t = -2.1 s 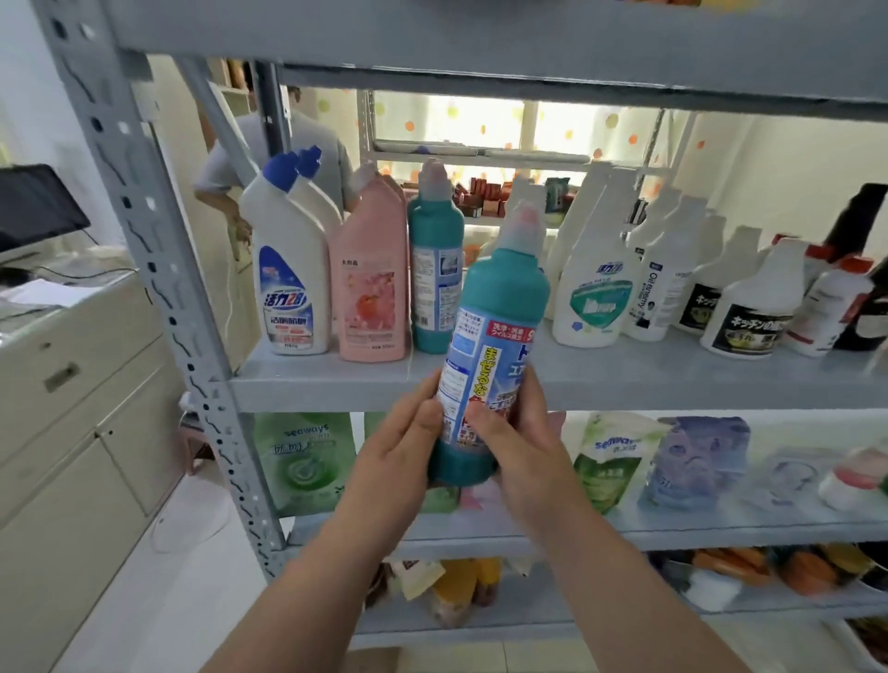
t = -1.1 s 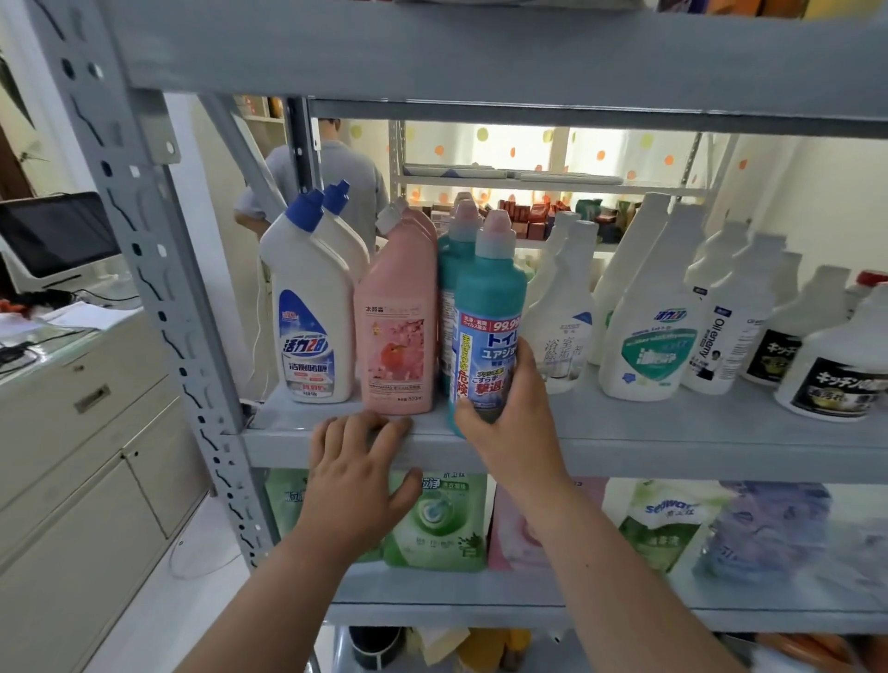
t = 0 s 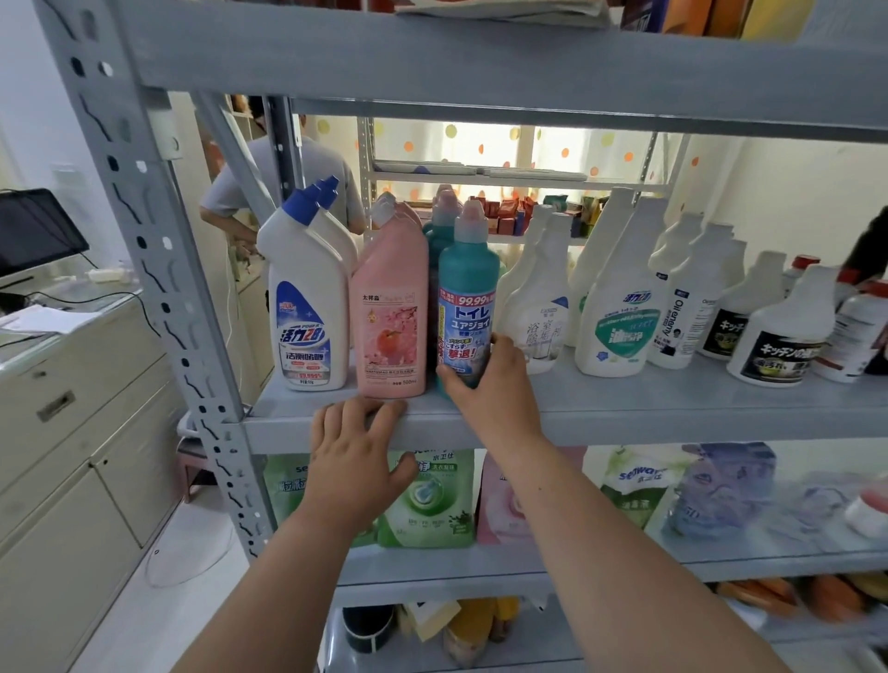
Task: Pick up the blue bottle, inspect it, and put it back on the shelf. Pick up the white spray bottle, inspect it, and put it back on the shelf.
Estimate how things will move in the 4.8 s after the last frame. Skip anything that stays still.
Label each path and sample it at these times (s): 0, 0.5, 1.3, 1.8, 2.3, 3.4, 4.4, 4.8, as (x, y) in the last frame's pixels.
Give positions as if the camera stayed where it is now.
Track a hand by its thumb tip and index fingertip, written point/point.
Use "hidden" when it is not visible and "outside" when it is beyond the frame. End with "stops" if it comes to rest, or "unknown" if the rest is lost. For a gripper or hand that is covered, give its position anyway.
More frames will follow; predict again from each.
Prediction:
white bathroom cleaner bottle with blue-cornered label: (537, 301) (537, 301) (543, 299) (575, 335) (611, 540) outside (774, 649) outside
left hand: (407, 455)/(391, 412) (425, 463)/(400, 416) (557, 334)/(508, 282) (578, 359)/(551, 341) (541, 522)/(573, 500) outside outside/(716, 656) outside
right hand: (439, 368)/(484, 344) (537, 418)/(533, 396) (613, 394)/(614, 400) (616, 408)/(601, 386) (616, 512)/(600, 493) (737, 581)/(703, 622) (819, 626)/(752, 576) (703, 605)/(652, 557)

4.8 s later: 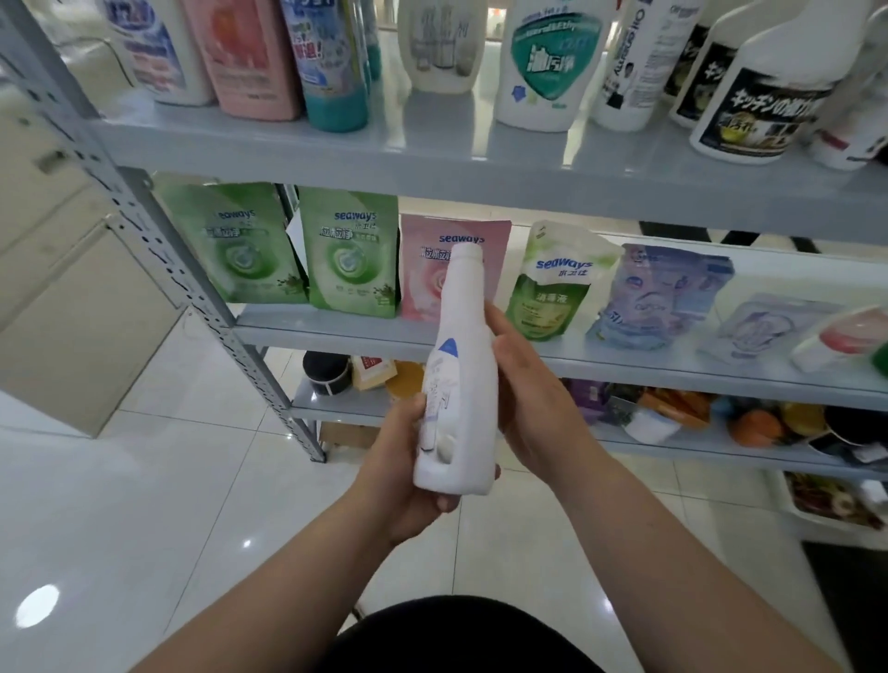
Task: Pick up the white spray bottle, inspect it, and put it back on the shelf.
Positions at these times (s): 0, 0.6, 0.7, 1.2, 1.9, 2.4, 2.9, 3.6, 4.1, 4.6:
white bathroom cleaner bottle with blue-cornered label: (459, 386) (370, 374) (360, 379) (298, 423) (423, 193) (577, 41) (581, 62) (570, 57) (469, 40) (428, 4)
white bathroom cleaner bottle with blue-cornered label: (443, 39) (443, 39) (443, 39) (443, 39) (443, 39) (450, 3) (445, 31) (445, 93) (357, 171) (356, 194)
left hand: (442, 401)/(483, 409) (349, 424)/(336, 370) (329, 428)/(320, 370) (271, 457)/(309, 402) (344, 175)/(388, 199) (468, 15)/outside (478, 19)/outside (435, 83)/(406, 29) (310, 133)/(310, 97) (311, 168)/(310, 141)
right hand: (485, 333)/(472, 300) (388, 307)/(408, 323) (391, 307)/(410, 337) (321, 279)/(332, 315) (376, 194)/(449, 124) (545, 71)/outside (562, 86)/(632, 1) (547, 90)/outside (447, 81)/outside (423, 47)/outside

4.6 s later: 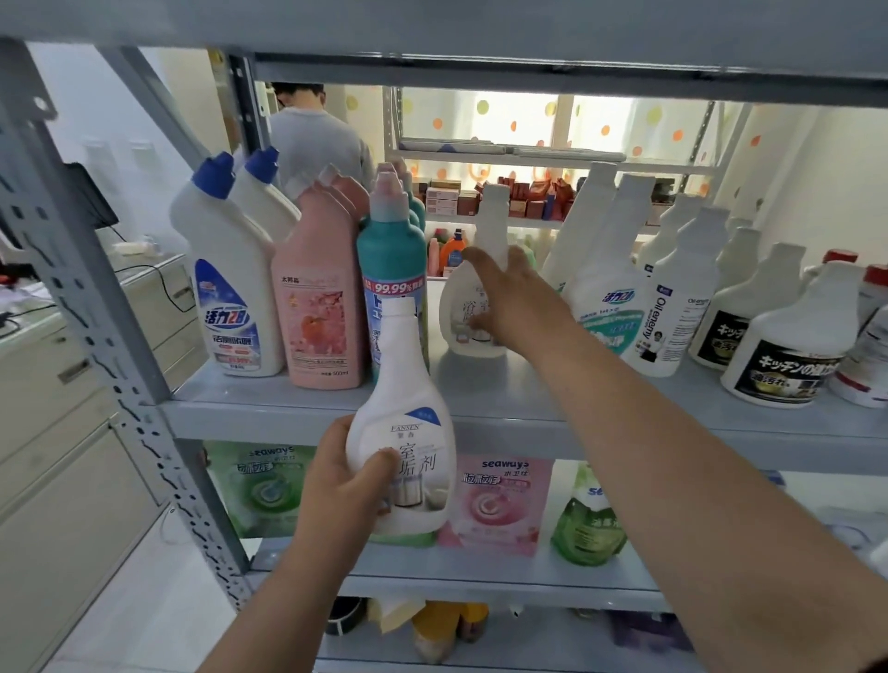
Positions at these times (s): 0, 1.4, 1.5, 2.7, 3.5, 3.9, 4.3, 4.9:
white bathroom cleaner bottle with blue-cornered label: (402, 433) outside outside outside outside outside outside (388, 647)
left hand: (391, 457)/(385, 424) outside outside outside outside outside outside outside/(337, 655)
right hand: (475, 322)/(468, 249) (542, 608)/(472, 632) (556, 627)/(504, 633) outside outside outside/(411, 648) outside (392, 670)/(407, 589)

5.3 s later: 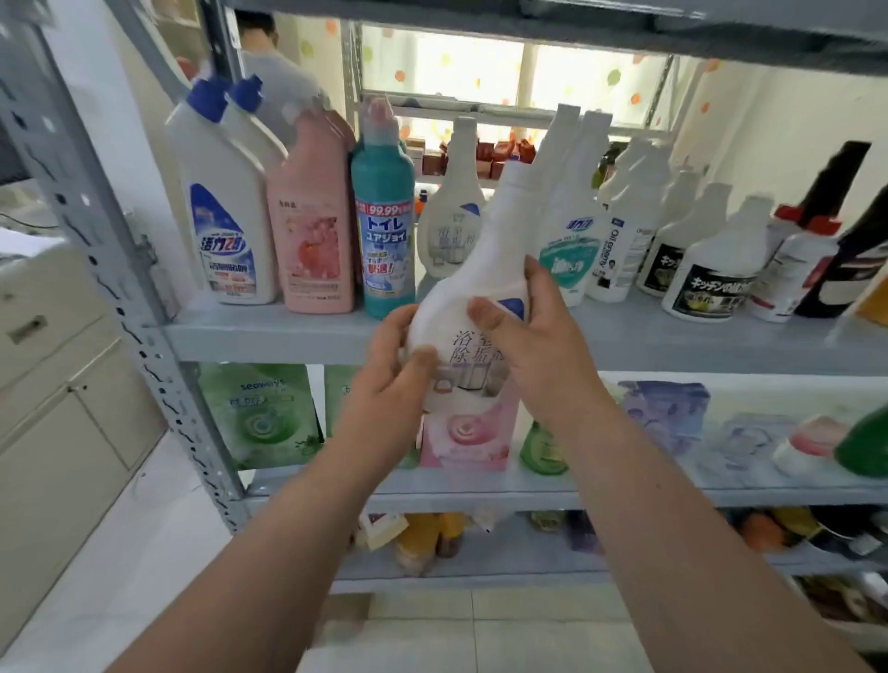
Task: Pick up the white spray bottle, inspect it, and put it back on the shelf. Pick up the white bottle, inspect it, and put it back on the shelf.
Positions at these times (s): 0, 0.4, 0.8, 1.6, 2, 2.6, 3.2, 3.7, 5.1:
white bathroom cleaner bottle with blue-cornered label: (476, 312) (474, 248) (460, 243) (456, 232) stops
white degreaser bottle with green shield label: (572, 229) (572, 229) (572, 229) (572, 229) (572, 229) (572, 229) (560, 233) (621, 376) (585, 558)
left hand: (430, 340)/(436, 306) (439, 368)/(419, 334) (431, 373)/(419, 332) (436, 388)/(422, 330) (433, 382)/(418, 331) (563, 303)/(510, 263) (571, 280)/(540, 265) (605, 413)/(597, 402) (574, 573)/(600, 597)
right hand: (472, 299)/(497, 256) (466, 237)/(493, 196) (453, 236)/(476, 195) (456, 256)/(443, 200) (523, 337)/(516, 323) (619, 320)/(615, 322) (620, 321)/(617, 324) (649, 394)/(623, 383) (614, 500)/(565, 502)

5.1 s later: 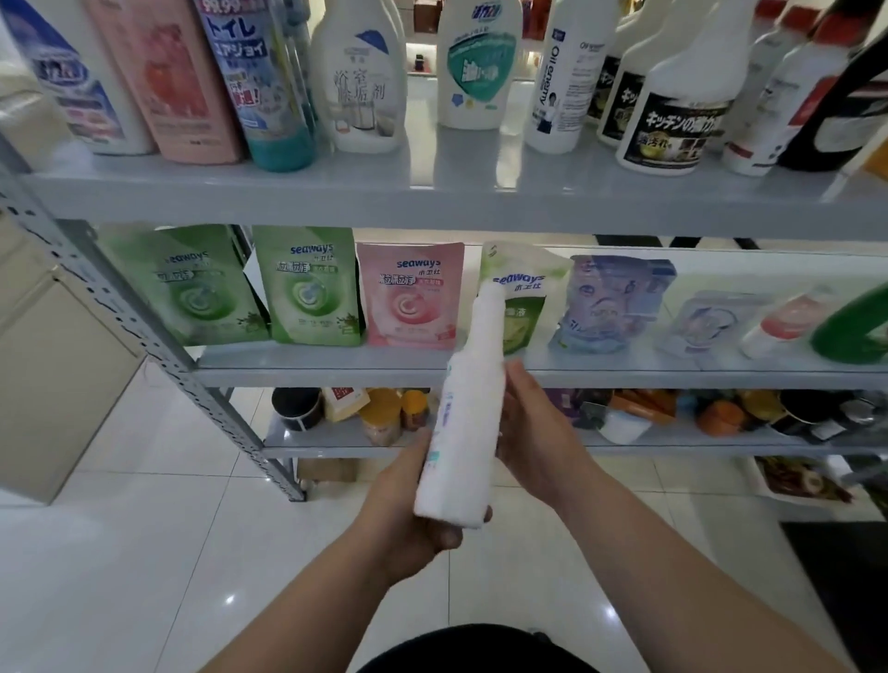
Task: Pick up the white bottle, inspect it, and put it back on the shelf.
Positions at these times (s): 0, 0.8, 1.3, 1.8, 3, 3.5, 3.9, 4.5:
white degreaser bottle with green shield label: (465, 416) (518, 388) (520, 418) (443, 424) (447, 467) (368, 376) (464, 247) (580, 48)
white degreaser bottle with green shield label: (477, 56) (477, 56) (477, 56) (477, 56) (477, 56) (477, 56) (477, 56) (469, 38)
left hand: (453, 430)/(480, 452) (477, 405)/(486, 406) (526, 455)/(483, 413) (434, 458)/(439, 427) (427, 520)/(430, 452) (359, 401)/(363, 373) (414, 289)/(417, 225) (503, 59)/outside
right hand: (502, 363)/(469, 369) (543, 360)/(518, 357) (491, 415)/(509, 353) (475, 401)/(472, 358) (513, 324)/(516, 349) (375, 396)/(400, 344) (457, 276)/(487, 246) (561, 110)/(614, 39)

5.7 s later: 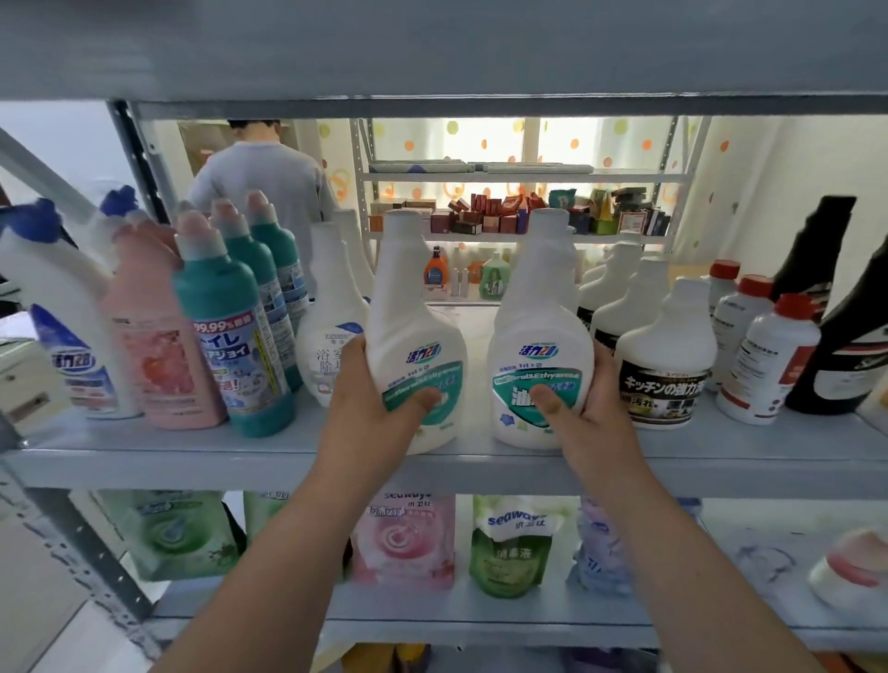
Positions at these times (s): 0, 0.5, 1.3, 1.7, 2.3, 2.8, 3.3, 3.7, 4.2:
white degreaser bottle with green shield label: (540, 347) (491, 336) (444, 284) (450, 305) stops
white degreaser bottle with green shield label: (413, 351) (381, 356) (373, 352) (374, 349) (404, 639) outside outside outside outside
left hand: (434, 388)/(392, 347) (395, 421)/(360, 360) (383, 417)/(352, 364) (384, 415)/(352, 372) (310, 672)/(351, 644) outside outside outside outside
right hand: (529, 388)/(561, 339) (478, 387)/(456, 283) (439, 351)/(430, 274) (451, 454)/(450, 435) outside/(411, 648) outside outside outside outside

